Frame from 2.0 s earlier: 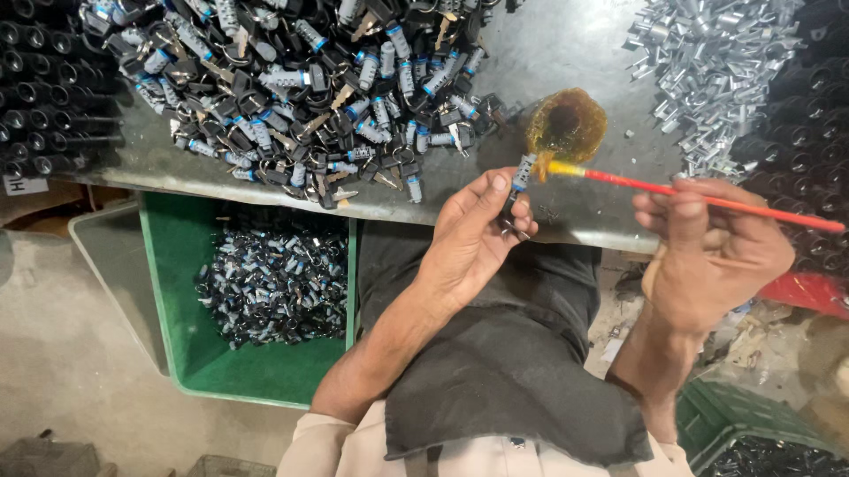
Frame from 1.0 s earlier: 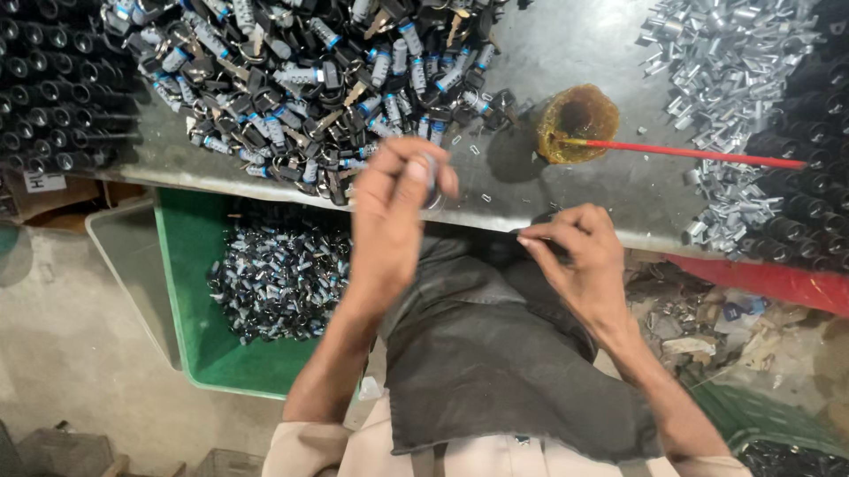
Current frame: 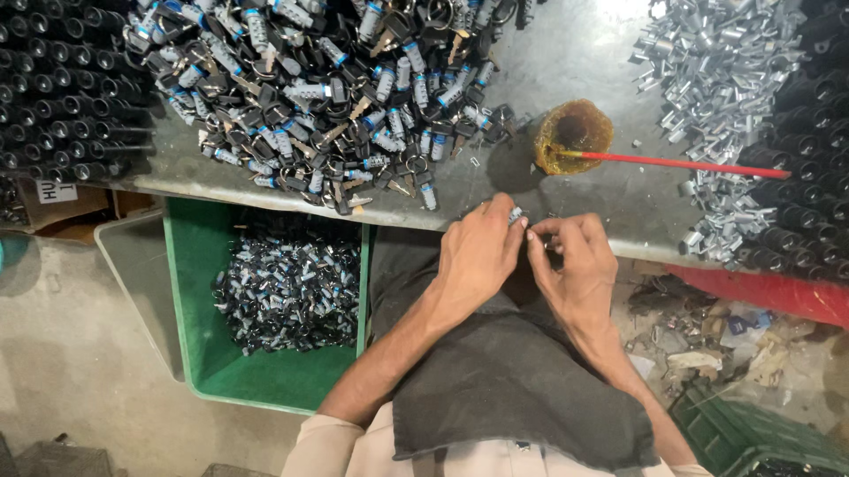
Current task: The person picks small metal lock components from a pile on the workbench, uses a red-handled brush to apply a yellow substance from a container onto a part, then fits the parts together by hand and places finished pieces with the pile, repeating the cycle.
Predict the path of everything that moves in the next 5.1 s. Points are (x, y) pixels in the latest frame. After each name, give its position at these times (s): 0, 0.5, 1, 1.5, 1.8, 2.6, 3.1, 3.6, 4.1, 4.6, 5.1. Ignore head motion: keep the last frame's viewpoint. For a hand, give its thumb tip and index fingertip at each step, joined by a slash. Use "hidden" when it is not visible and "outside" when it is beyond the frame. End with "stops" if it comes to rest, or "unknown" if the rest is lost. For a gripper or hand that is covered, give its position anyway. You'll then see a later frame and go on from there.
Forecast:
red-handled brush: (671, 163) (671, 163) (671, 163) (670, 175) (680, 198) (654, 196) (654, 196) (654, 196) (680, 201) (691, 137) (691, 137)
grey and blue lock cylinder with key: (513, 216) (509, 234) (514, 237) (522, 182) (523, 180) hidden hidden hidden hidden hidden hidden
grey and blue lock cylinder with key: (428, 195) (428, 195) (428, 195) (428, 195) (428, 195) (442, 186) (507, 242) (516, 256) (527, 172) hidden hidden
left hand: (521, 220)/(509, 217) (503, 242)/(518, 227) (506, 244)/(526, 231) (504, 187)/(515, 182) (502, 187)/(517, 186) (441, 198)/(444, 186) (499, 253)/(507, 238) (500, 255)/(517, 243) (501, 182)/(520, 180) (393, 270)/(397, 251) (464, 145)/(466, 129)
right hand: (532, 238)/(542, 230) (520, 246)/(530, 237) (522, 252)/(540, 239) (664, 181)/(670, 173) (692, 197)/(689, 198) (520, 254)/(521, 228) (519, 253)/(527, 245) (535, 265)/(559, 225) (695, 204)/(691, 196) (562, 240)/(564, 211) (527, 253)/(527, 241)

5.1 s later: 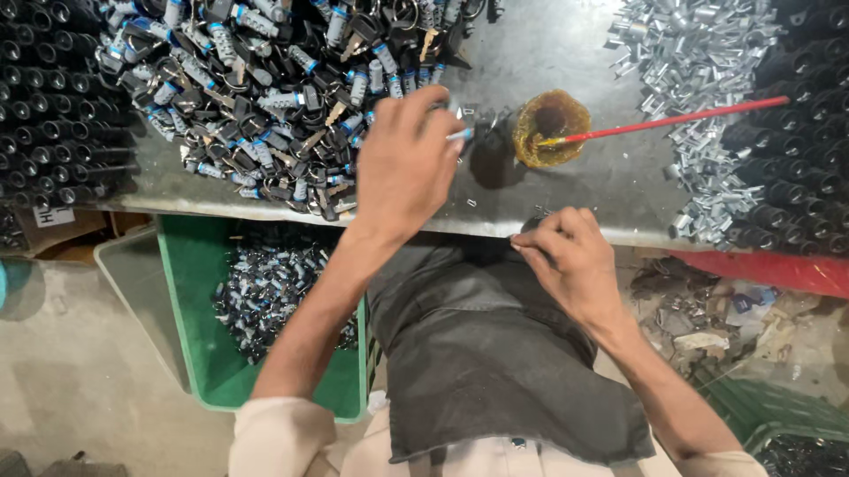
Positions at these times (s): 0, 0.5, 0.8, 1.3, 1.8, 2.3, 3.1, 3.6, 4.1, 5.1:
red-handled brush: (663, 122) (663, 122) (663, 122) (663, 122) (663, 122) (663, 122) (663, 122) (658, 135) (645, 173) (671, 118)
grey and blue lock cylinder with key: (458, 134) (441, 203) (441, 207) (441, 207) (439, 200) (472, 238) (500, 230) (505, 174) (508, 290) hidden
grey and blue lock cylinder with key: hidden (421, 170) (421, 170) (421, 170) (421, 170) (421, 170) (421, 170) (421, 170) (421, 170) (500, 233)
left hand: (447, 143)/(448, 127) (437, 210)/(429, 188) (490, 244)/(484, 229) (514, 218)/(501, 212) (446, 205)/(430, 189) (463, 222)/(475, 256) (489, 236)/(504, 225) (488, 180)/(501, 175) (505, 296)/(496, 274) (492, 243)/(500, 232)
right hand: (520, 246)/(520, 235) (520, 241)/(523, 228) (512, 244)/(517, 235) (528, 228)/(534, 220) (542, 230)/(551, 229) (524, 241)/(533, 236) (510, 243)/(523, 232) (645, 143)/(652, 132) (629, 183)/(634, 168) (514, 248)/(523, 238)

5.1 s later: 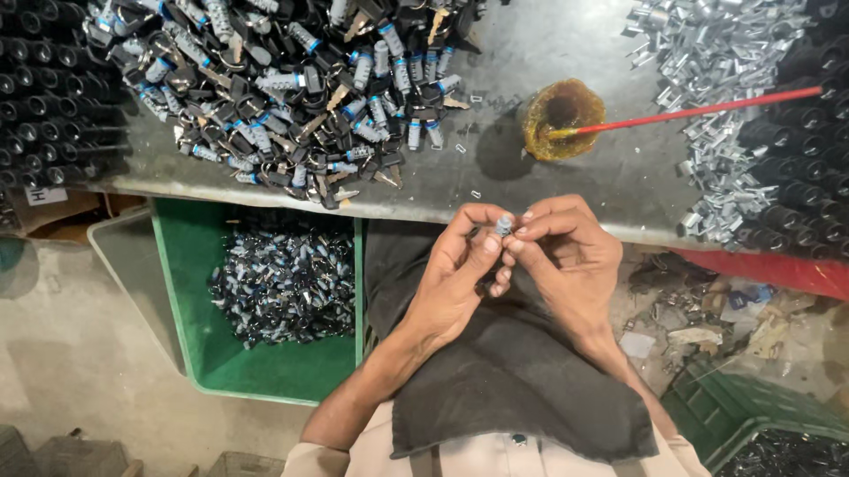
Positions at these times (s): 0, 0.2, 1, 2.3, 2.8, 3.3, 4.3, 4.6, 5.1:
red-handled brush: (685, 113) (685, 113) (685, 172) (683, 82) (683, 82) (683, 82) (704, 142) (698, 185) (685, 113)
grey and blue lock cylinder with key: (504, 227) (507, 229) (517, 157) hidden hidden hidden hidden hidden hidden
grey and blue lock cylinder with key: (434, 134) (434, 134) (434, 134) (497, 226) (505, 206) (504, 213) (519, 154) (525, 163) hidden
left hand: (495, 237)/(503, 226) (497, 242)/(505, 230) (493, 172)/(510, 168) (517, 233)/(519, 230) (515, 211)/(501, 209) (498, 224)/(510, 211) (499, 168)/(511, 163) (501, 173)/(515, 172) (416, 197)/(396, 178)
right hand: (517, 242)/(526, 233) (523, 245)/(532, 235) (687, 158)/(680, 159) (554, 252)/(551, 240) (532, 227)/(540, 220) (517, 226)/(529, 219) (674, 133)/(677, 128) (676, 168)/(679, 168) (514, 238)/(511, 203)

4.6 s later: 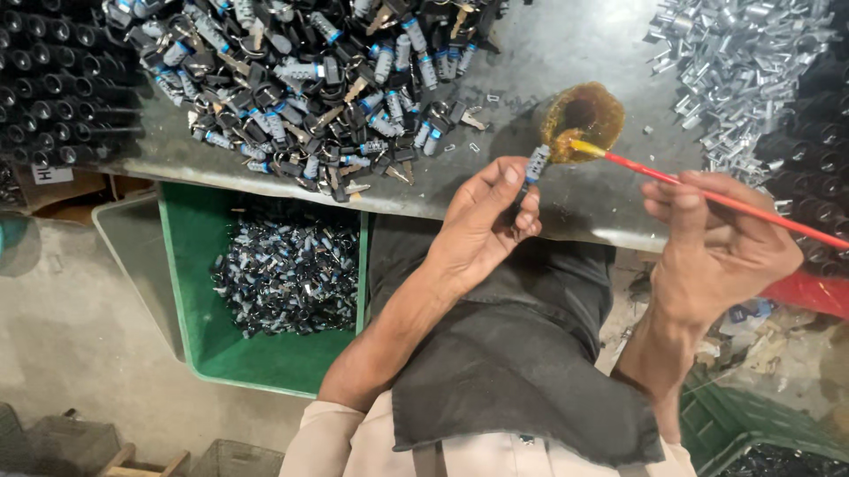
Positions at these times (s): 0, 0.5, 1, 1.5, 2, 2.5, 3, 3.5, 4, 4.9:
red-handled brush: (710, 195) (701, 122) (701, 122) (701, 122) (701, 122) (701, 122) (692, 188) (688, 139) stops
grey and blue lock cylinder with key: (431, 140) (431, 140) (458, 145) (496, 220) (507, 223) (523, 206) (529, 165) hidden hidden hidden
grey and blue lock cylinder with key: (422, 134) (422, 134) (422, 134) (422, 134) (422, 134) (422, 134) (422, 134) (422, 134) (482, 208) (520, 208)
left hand: (511, 173)/(526, 173) (424, 194)/(405, 173) (452, 157)/(449, 137) (492, 216)/(528, 213) (499, 238)/(514, 218) (501, 219)/(513, 203) (508, 174)/(527, 169) (437, 156)/(410, 142) (478, 198)/(492, 204) (511, 218)/(526, 199)
right hand: (689, 177)/(692, 177) (520, 240)/(520, 204) (536, 243)/(545, 237) (533, 235)/(543, 225) (519, 238)/(529, 228) (650, 155)/(698, 117) (681, 178)/(686, 171) (567, 241)/(571, 215) (565, 249)/(570, 238) (531, 227)/(543, 221)

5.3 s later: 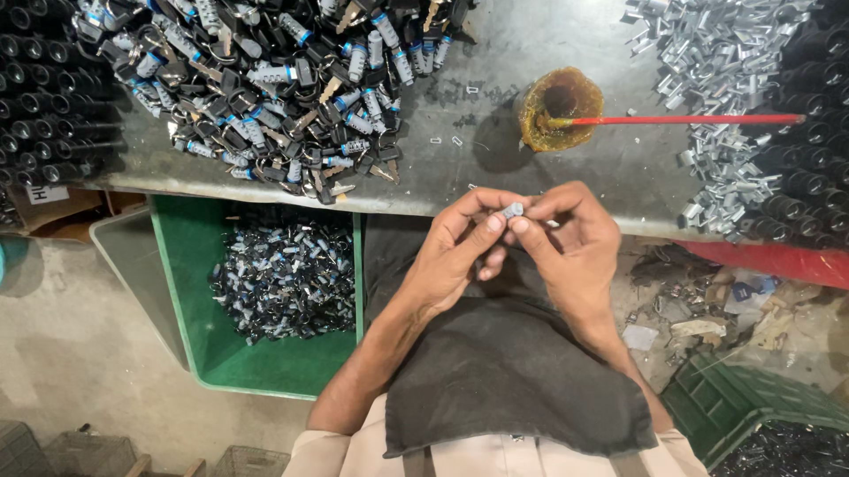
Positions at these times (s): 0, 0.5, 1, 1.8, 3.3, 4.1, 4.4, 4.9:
red-handled brush: (678, 119) (669, 142) (653, 163) (681, 111) (681, 111) (689, 181) (695, 179) (677, 50)
grey and blue lock cylinder with key: (512, 212) (513, 149) (510, 200) hidden hidden hidden hidden hidden
grey and blue lock cylinder with key: hidden hidden hidden (435, 78) (509, 214) (504, 159) (521, 192) hidden
grey and blue lock cylinder with key: hidden hidden hidden hidden (409, 119) (409, 119) (409, 119) (432, 139)
left hand: (500, 216)/(520, 206) (496, 162)/(510, 155) (500, 228)/(498, 222) (430, 111)/(436, 101) (488, 226)/(505, 206) (480, 175)/(496, 167) (515, 225)/(513, 210) (430, 149)/(419, 134)
right hand: (517, 224)/(538, 209) (658, 138)/(665, 130) (625, 173)/(625, 160) (512, 231)/(506, 207) (570, 210)/(594, 160) (688, 180)/(697, 173) (691, 166)/(701, 167) (557, 226)/(557, 196)

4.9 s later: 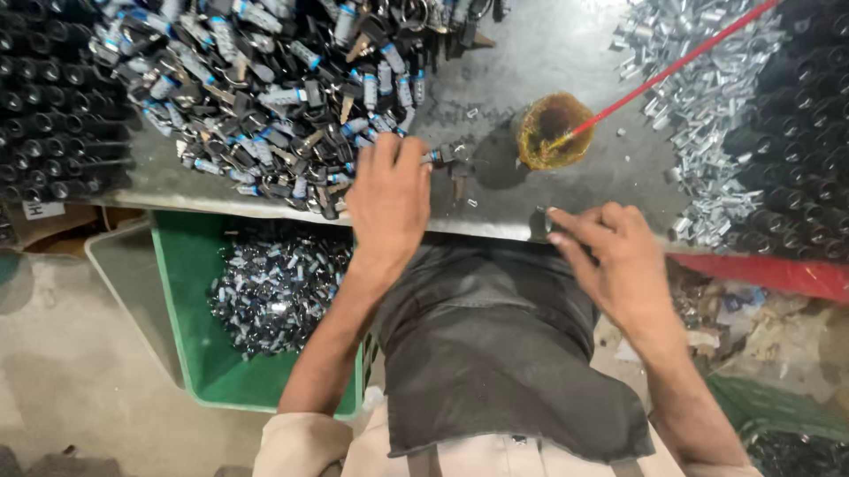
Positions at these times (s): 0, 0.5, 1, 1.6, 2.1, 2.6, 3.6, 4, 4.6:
red-handled brush: (666, 73) (666, 73) (666, 73) (666, 73) (696, 162) (690, 184) (665, 80) stops
grey and blue lock cylinder with key: (432, 156) (487, 212) (504, 226) (501, 220) (516, 161) (535, 262) hidden hidden hidden
grey and blue lock cylinder with key: hidden hidden hidden hidden hidden hidden (485, 221) (484, 226) (505, 212)
left hand: (429, 166)/(419, 152) (479, 218)/(500, 220) (495, 237)/(504, 223) (486, 233)/(499, 215) (496, 173)/(511, 168) (520, 263)/(521, 245) (506, 231)/(509, 229) (502, 232)/(498, 232) (503, 222)/(514, 201)
right hand: (553, 239)/(552, 210) (536, 246)/(530, 214) (514, 244)/(524, 234) (598, 187)/(643, 136) (694, 156)/(695, 151) (678, 171)/(685, 163) (531, 249)/(535, 237) (517, 243)/(522, 231) (525, 229)/(533, 221)

